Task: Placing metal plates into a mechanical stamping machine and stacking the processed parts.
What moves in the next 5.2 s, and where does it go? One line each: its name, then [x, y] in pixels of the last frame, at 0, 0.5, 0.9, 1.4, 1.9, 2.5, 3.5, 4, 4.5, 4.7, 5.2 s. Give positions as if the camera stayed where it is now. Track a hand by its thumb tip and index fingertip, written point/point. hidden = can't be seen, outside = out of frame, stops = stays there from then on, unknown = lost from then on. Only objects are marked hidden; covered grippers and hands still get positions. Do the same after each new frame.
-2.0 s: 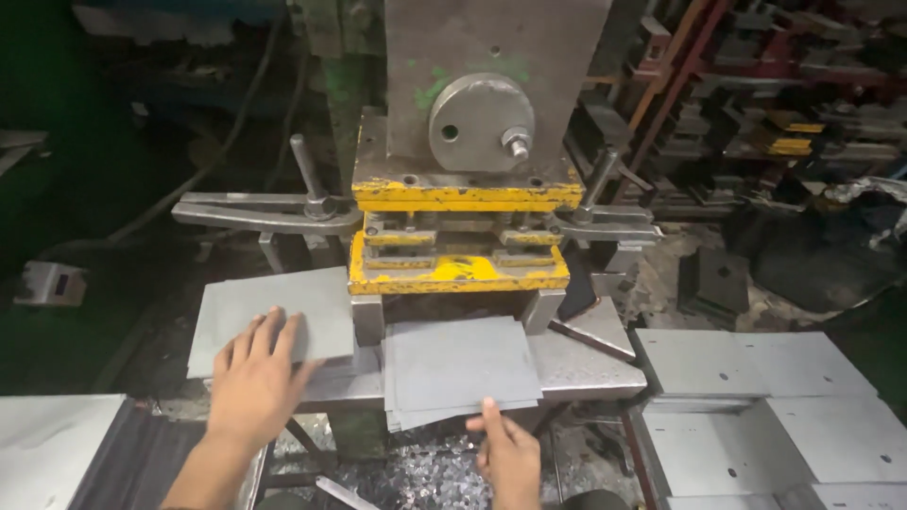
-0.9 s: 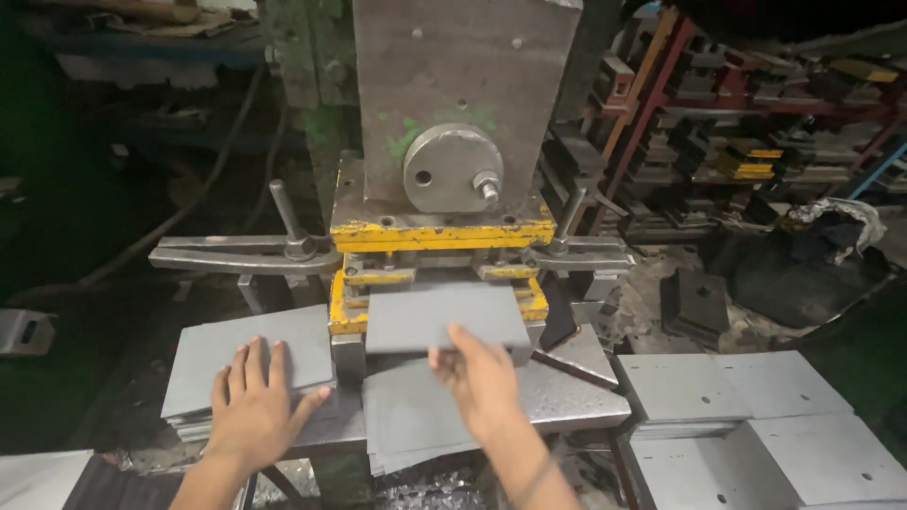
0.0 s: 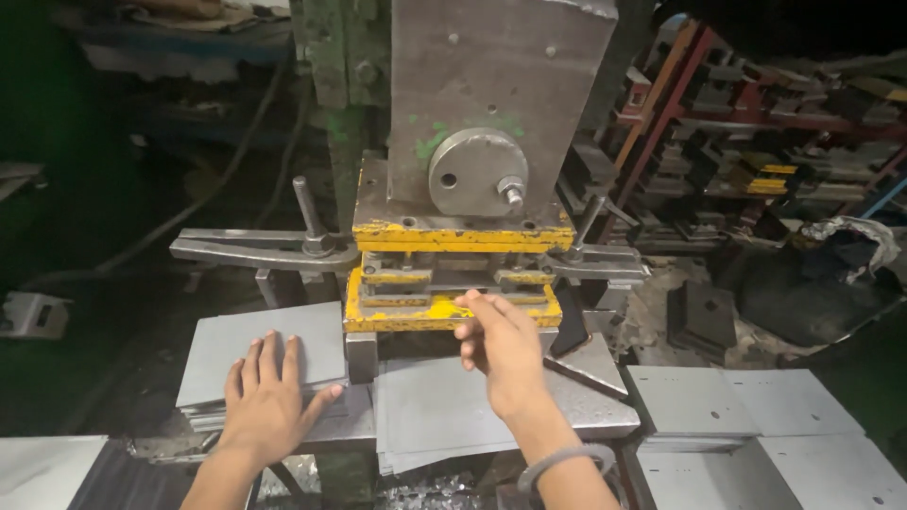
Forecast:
right hand: [473, 297]/[462, 307] [775, 339]/[710, 285] [906, 296]/[809, 245] [578, 269]/[563, 261] [603, 281]/[586, 275] [608, 280]/[592, 276] [602, 286]/[586, 286] [765, 232]/[697, 241] [495, 350]/[479, 351] [469, 326]/[459, 327] [455, 297]/[450, 297]

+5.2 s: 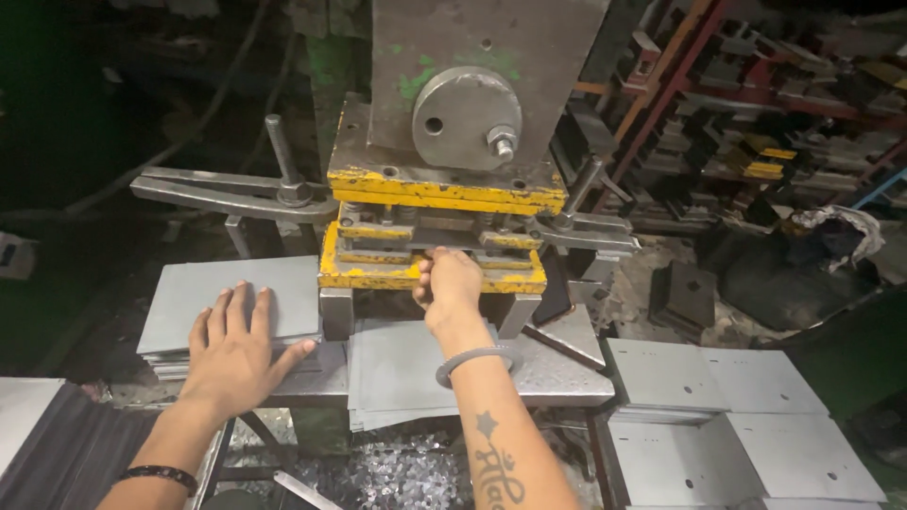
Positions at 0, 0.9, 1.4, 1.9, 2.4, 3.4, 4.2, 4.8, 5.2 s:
grey metal plate: [435, 251] [432, 247] [433, 248] [432, 247] [430, 251] [429, 365] [396, 372] stops
grey metal plate: [231, 305] [231, 305] [231, 305] [231, 305] [231, 305] [231, 310] [423, 310] [431, 252] [430, 248]
left hand: [308, 345]/[259, 288] [306, 342]/[258, 286] [307, 343]/[258, 286] [305, 343]/[256, 287] [305, 344]/[255, 287] [273, 363]/[258, 306] [277, 293]/[252, 275] [299, 352]/[245, 287] [299, 352]/[245, 286]
right hand: [439, 252]/[433, 251] [447, 247]/[437, 251] [435, 244]/[432, 252] [434, 246]/[433, 248] [436, 248]/[434, 249] [436, 408]/[431, 433] [454, 350]/[446, 345] [431, 250]/[424, 252] [435, 246]/[430, 249]

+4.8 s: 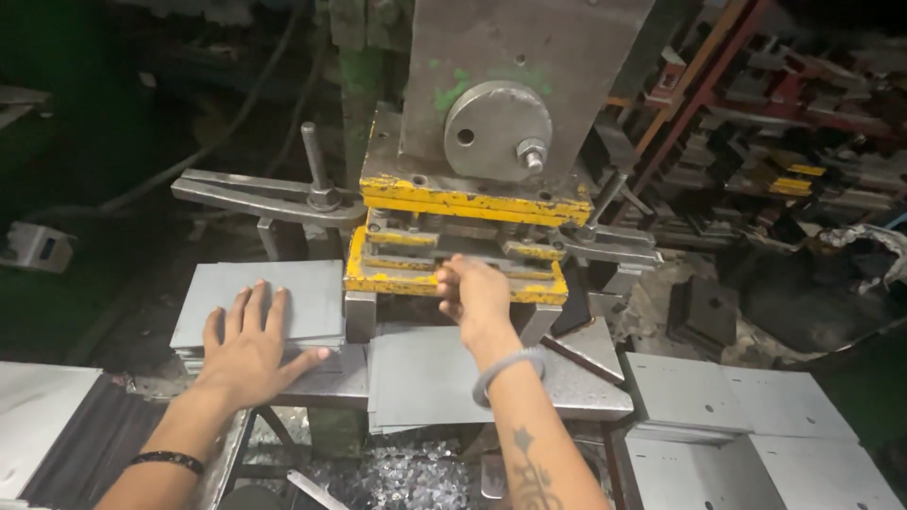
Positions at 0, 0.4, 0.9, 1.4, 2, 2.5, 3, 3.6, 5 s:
grey metal plate: [458, 261] [457, 257] [456, 257] [458, 257] [460, 257] [458, 257] [458, 356] [475, 364] [475, 364]
grey metal plate: [261, 303] [261, 303] [261, 303] [261, 303] [261, 303] [261, 303] [258, 305] [370, 399] [463, 264]
left hand: [324, 354]/[275, 287] [324, 354]/[275, 287] [322, 355]/[274, 288] [324, 355]/[275, 287] [325, 353]/[275, 286] [326, 355]/[277, 287] [295, 359]/[281, 299] [379, 328]/[352, 332] [321, 350]/[280, 278]
right hand: [457, 259]/[449, 261] [461, 256]/[456, 258] [463, 255]/[452, 264] [464, 254]/[453, 265] [463, 263]/[454, 267] [461, 252]/[462, 259] [467, 404]/[457, 416] [395, 423]/[384, 405] [473, 271]/[470, 280]

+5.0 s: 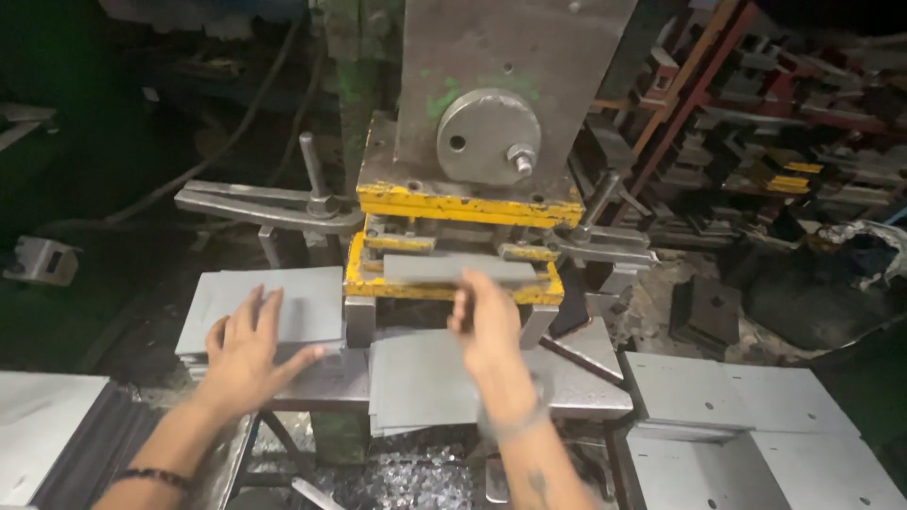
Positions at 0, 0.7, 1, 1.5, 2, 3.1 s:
grey metal plate: [458, 271] [424, 382] stops
grey metal plate: [264, 309] [469, 342] [452, 295] [450, 295] [453, 280] [455, 261]
left hand: [322, 359]/[280, 288] [404, 337]/[415, 345] [393, 296]/[401, 302] [390, 284]/[396, 289] [371, 279]/[384, 288] [330, 336]/[292, 290]
right hand: [471, 276]/[468, 285] [428, 428]/[415, 426] [460, 327]/[446, 333] [466, 330]/[457, 333] [452, 297]/[445, 303] [459, 256]/[449, 268]

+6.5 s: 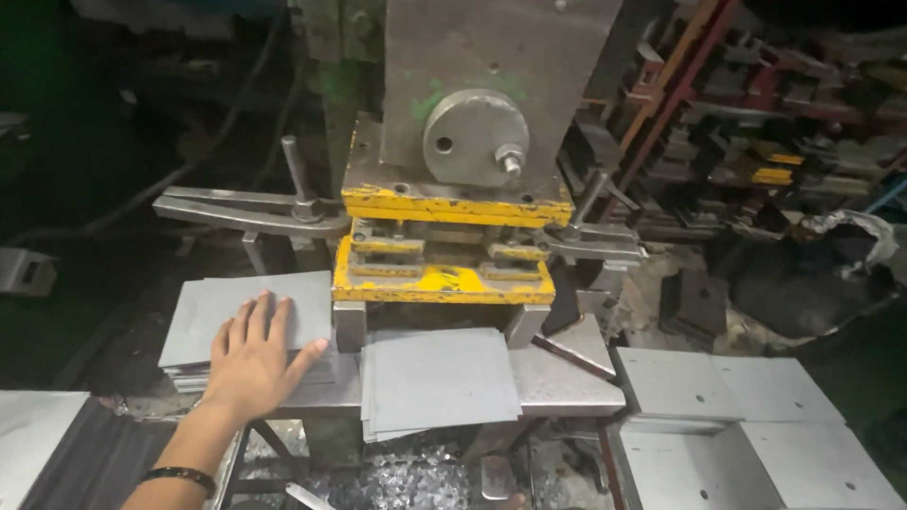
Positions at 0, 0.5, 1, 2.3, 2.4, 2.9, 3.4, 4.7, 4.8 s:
grey metal plate: [249, 319] [249, 319] [253, 296] [429, 337] [442, 323] [437, 275] [441, 270] [440, 272] [443, 298]
left hand: [321, 346]/[281, 297] [322, 352]/[281, 301] [274, 279]/[240, 285] [361, 302]/[379, 307] [376, 292]/[391, 298] [357, 296]/[370, 297] [315, 327]/[291, 298] [335, 375]/[298, 302] [335, 375]/[298, 302]

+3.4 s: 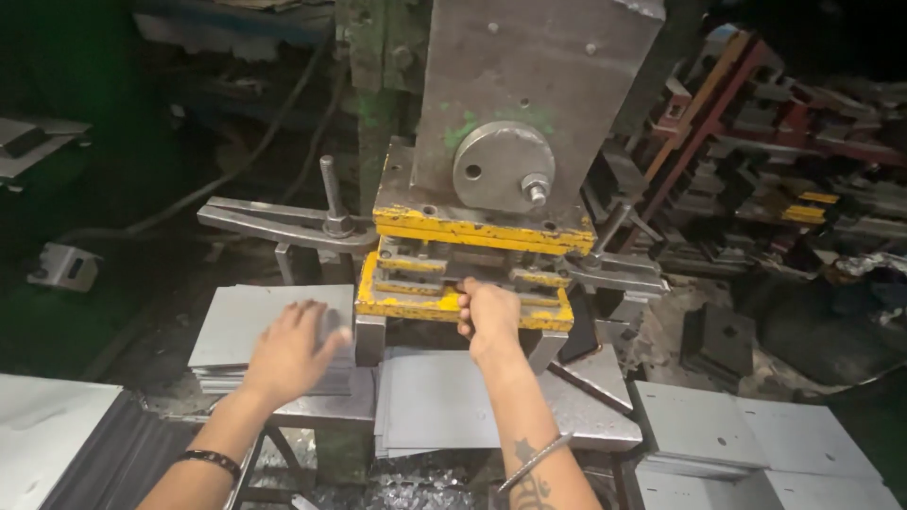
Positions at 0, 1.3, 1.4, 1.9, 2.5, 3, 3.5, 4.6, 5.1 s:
grey metal plate: [465, 285] [465, 287] [468, 312] [455, 396] stops
grey metal plate: [272, 324] [272, 324] [272, 324] [289, 326] [285, 326] [284, 324] [265, 323] [469, 281] [469, 285]
left hand: [339, 335]/[318, 306] [356, 383]/[325, 310] [357, 383]/[325, 310] [280, 347]/[226, 315] [213, 342]/[204, 353] [209, 353]/[198, 367] [181, 370]/[195, 370] [329, 319]/[337, 318] [317, 346]/[288, 311]
right hand: [467, 283]/[460, 289] [474, 297]/[468, 300] [482, 337]/[473, 347] [479, 449]/[466, 479] [474, 454]/[461, 483] [472, 459]/[458, 487] [468, 458]/[453, 490] [460, 279]/[458, 281] [467, 278]/[462, 288]

